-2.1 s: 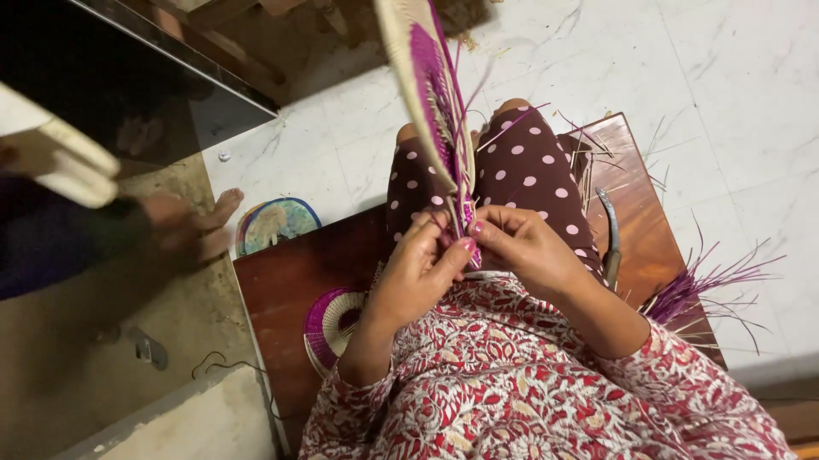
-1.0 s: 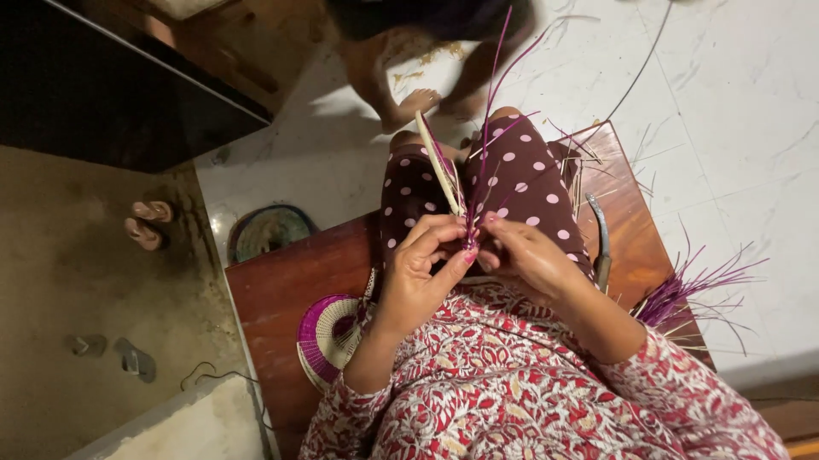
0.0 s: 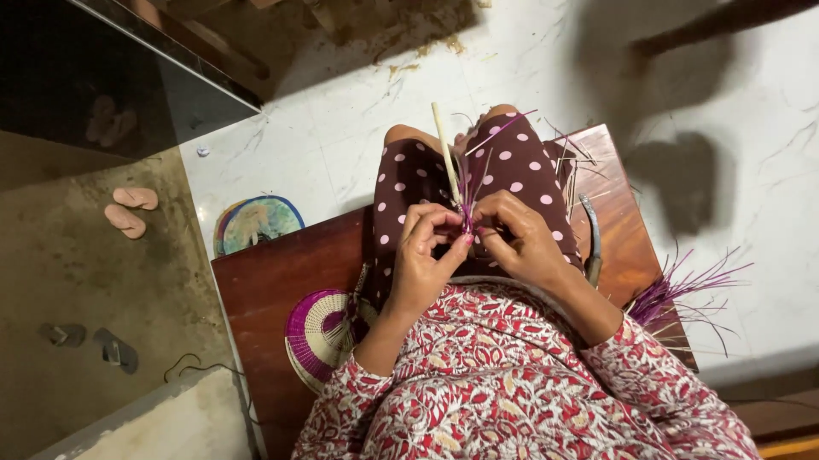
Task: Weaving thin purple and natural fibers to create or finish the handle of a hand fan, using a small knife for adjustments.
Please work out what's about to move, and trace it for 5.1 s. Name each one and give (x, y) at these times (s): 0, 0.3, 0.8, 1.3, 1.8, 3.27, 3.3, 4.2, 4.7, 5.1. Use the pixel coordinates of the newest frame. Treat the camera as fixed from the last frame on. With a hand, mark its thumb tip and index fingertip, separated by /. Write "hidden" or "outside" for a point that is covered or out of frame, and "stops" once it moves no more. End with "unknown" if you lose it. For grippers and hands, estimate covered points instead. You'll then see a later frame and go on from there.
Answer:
left hand: (468, 237)/(458, 220) (471, 239)/(453, 213) (467, 234)/(459, 202) (471, 233)/(469, 214) (460, 218)/(468, 212) (477, 232)/(474, 219) (478, 232)/(475, 220) (476, 231)/(475, 227) (466, 223)/(470, 220) (466, 226)/(470, 223)
right hand: (479, 228)/(472, 220) (481, 229)/(468, 221) (479, 234)/(467, 223) (468, 202)/(482, 212) (489, 193)/(489, 212) (479, 206)/(485, 210) (479, 204)/(486, 209) (473, 214)/(476, 218) (488, 214)/(485, 217) (491, 202)/(486, 203)

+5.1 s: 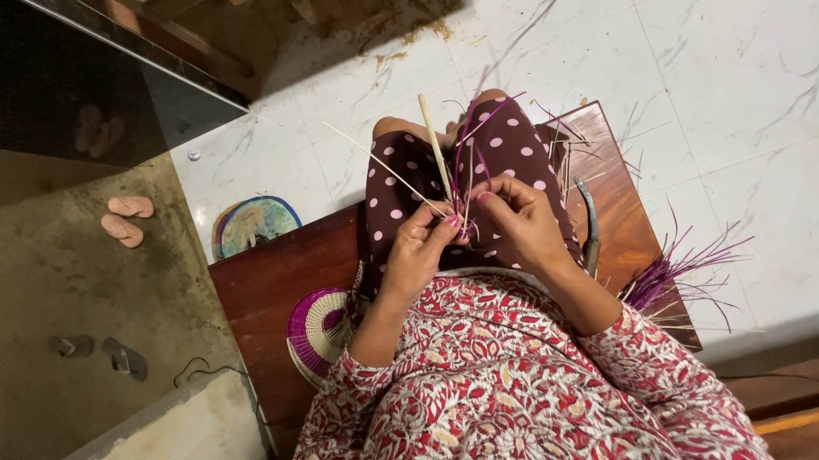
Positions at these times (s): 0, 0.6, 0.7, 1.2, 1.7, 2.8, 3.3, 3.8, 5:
purple and cream woven hand fan: (439, 158) (440, 157) (440, 156) (442, 155) (444, 153) (442, 153) (442, 153) (444, 160) (456, 171)
left hand: (454, 219)/(459, 216) (454, 216)/(460, 216) (453, 217)/(461, 212) (473, 233)/(465, 218) (484, 242)/(476, 221) (485, 242)/(477, 221) (486, 248)/(478, 225) (470, 240)/(466, 223) (456, 244)/(443, 214)
right hand: (478, 194)/(472, 195) (482, 234)/(483, 237) (473, 265)/(475, 264) (553, 270)/(538, 272) (473, 206)/(473, 208) (499, 211)/(508, 217) (486, 230)/(494, 233) (468, 284)/(473, 285) (581, 228)/(587, 230)

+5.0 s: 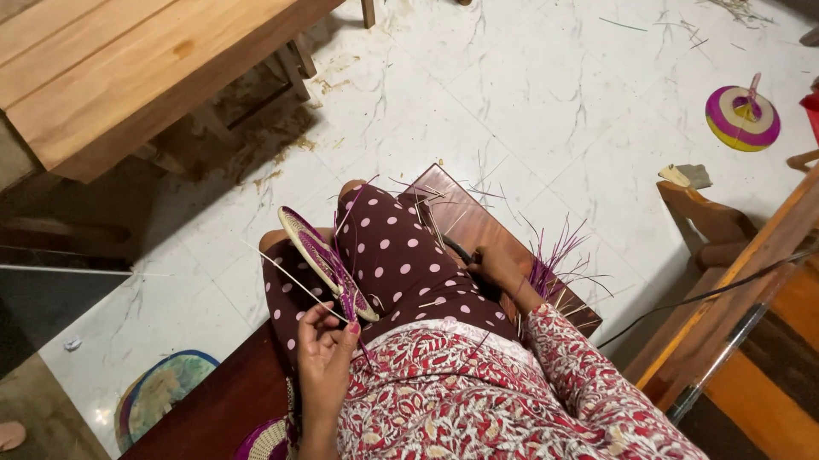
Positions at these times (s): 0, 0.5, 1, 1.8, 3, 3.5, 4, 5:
purple and cream woven hand fan: (328, 266) (309, 260) (319, 249) (324, 248) (316, 255) (318, 255) (320, 255) (311, 250)
curved knife with wooden handle: (468, 258) (467, 241) (439, 243) (459, 217) (416, 311) (410, 306) (411, 275) (396, 277)
left hand: (351, 328)/(332, 306) (352, 329)/(328, 303) (368, 323)/(360, 287) (372, 327)/(372, 325) (333, 299)/(339, 293) (331, 295)/(337, 290) (274, 367)/(244, 344) (350, 306)/(352, 301)
right hand: (467, 267)/(473, 266) (466, 230)/(465, 231) (435, 223)/(431, 228) (458, 202)/(458, 205) (386, 307)/(389, 318) (380, 311)/(401, 321) (405, 264)/(408, 285) (392, 255)/(390, 266)

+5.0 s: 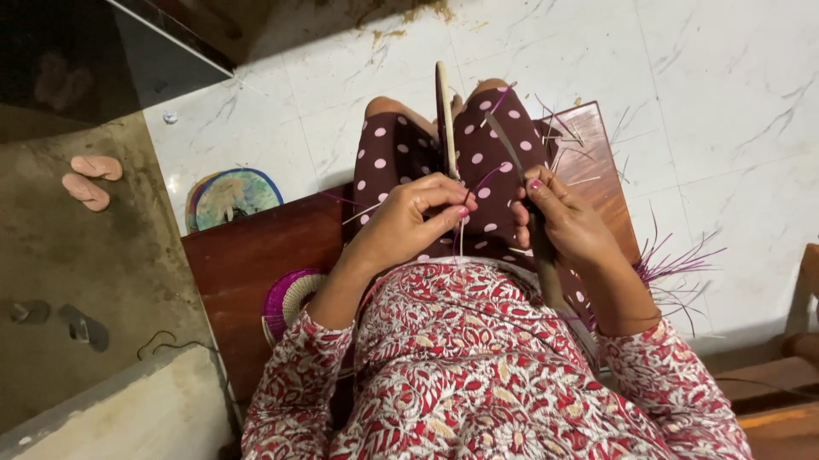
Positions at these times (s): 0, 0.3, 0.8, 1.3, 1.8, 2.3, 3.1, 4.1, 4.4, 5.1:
purple and cream woven hand fan: (447, 134) (447, 120) (454, 121) (456, 116) (462, 111) (465, 114) (468, 118) (474, 117) (460, 135) (434, 155)
curved knife with wooden handle: (532, 211) (529, 201) (525, 231) (531, 198) (522, 182) (520, 175) (509, 180) (511, 168) (480, 241) (587, 193)
left hand: (468, 216)/(471, 211) (472, 194)/(475, 187) (478, 183)/(491, 182) (486, 188)/(493, 185) (498, 190)/(497, 180) (484, 183)/(503, 180) (497, 203)/(504, 193) (491, 204)/(503, 196) (478, 178)/(477, 174) (425, 217)/(418, 208)
right hand: (527, 182)/(516, 193) (518, 178)/(511, 194) (487, 199)/(492, 206) (532, 177)/(518, 188) (507, 190)/(518, 198) (511, 180)/(516, 199) (512, 184)/(519, 203) (508, 175)/(509, 217) (474, 237)/(492, 277) (593, 186)/(579, 205)

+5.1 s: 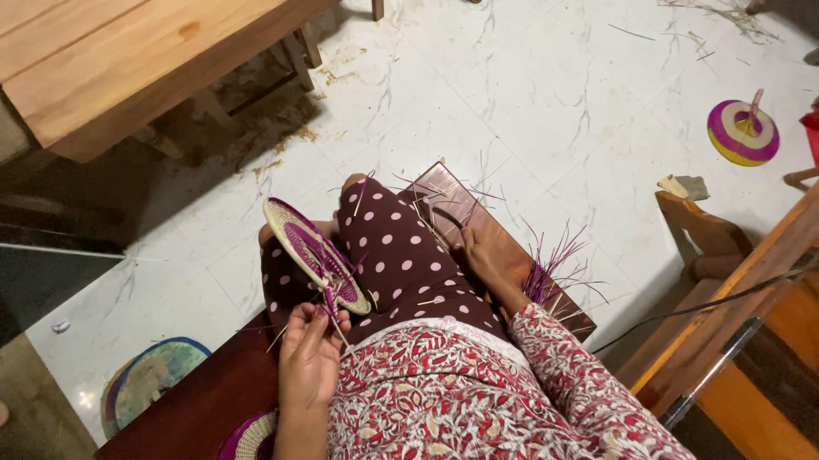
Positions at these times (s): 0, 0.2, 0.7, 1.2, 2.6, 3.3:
purple and cream woven hand fan: (316, 258) (316, 259) (316, 254) (216, 203) (161, 198) (38, 316)
curved knife with wooden handle: (463, 233) (464, 242) (465, 254) (483, 267) hidden hidden
left hand: (323, 315)/(314, 310) (322, 320)/(334, 309) (342, 329)/(348, 310) (341, 307)/(325, 283) (347, 281)/(333, 264) (304, 290)/(288, 268)
right hand: (465, 226)/(463, 244) (467, 238)/(466, 257) (461, 251)/(470, 251) (378, 284)/(378, 279) (427, 229)/(401, 208) (373, 284)/(353, 277)

